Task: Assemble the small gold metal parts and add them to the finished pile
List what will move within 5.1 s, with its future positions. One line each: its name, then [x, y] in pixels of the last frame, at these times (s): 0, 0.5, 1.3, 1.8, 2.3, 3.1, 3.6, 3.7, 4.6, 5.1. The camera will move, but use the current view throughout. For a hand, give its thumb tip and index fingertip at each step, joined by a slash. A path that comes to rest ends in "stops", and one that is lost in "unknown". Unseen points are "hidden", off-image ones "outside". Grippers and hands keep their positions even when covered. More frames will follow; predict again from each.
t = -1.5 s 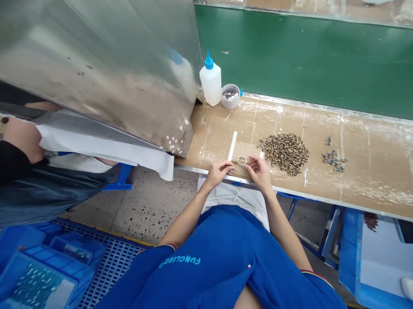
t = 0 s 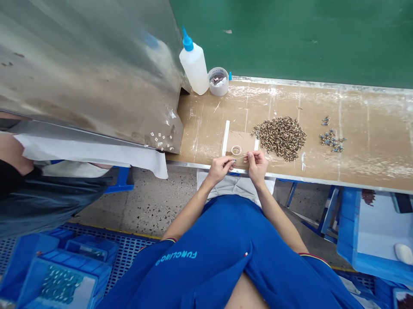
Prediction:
small gold metal part: hidden hidden hidden hidden hidden [264, 153] [239, 160] [239, 162] [236, 165] [235, 164]
left hand: [234, 161]/[236, 162] [235, 161]/[237, 162] [235, 161]/[235, 162] [233, 160]/[233, 159] [233, 160]/[233, 159] [232, 161]/[231, 162] [234, 161]/[234, 164] [236, 162]/[235, 165] [234, 165]/[233, 170] [234, 164]/[232, 169]
right hand: [249, 152]/[247, 154] [245, 155]/[243, 156] [248, 153]/[245, 155] [238, 150]/[237, 148] [273, 153]/[266, 150] [262, 154]/[260, 155] [239, 160]/[237, 160] [238, 160]/[237, 160] [236, 165]/[235, 168] [235, 164]/[234, 167]

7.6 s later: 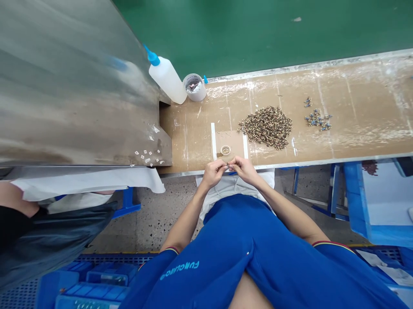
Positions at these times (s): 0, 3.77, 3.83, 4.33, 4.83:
left hand: [228, 165]/[225, 171] [272, 182]/[277, 178] [276, 181]/[281, 175] [280, 173]/[277, 173] [281, 173]/[278, 174]
right hand: [229, 164]/[229, 166] [293, 181]/[293, 180] [297, 181]/[296, 180] [285, 173]/[283, 174] [280, 173]/[277, 176]

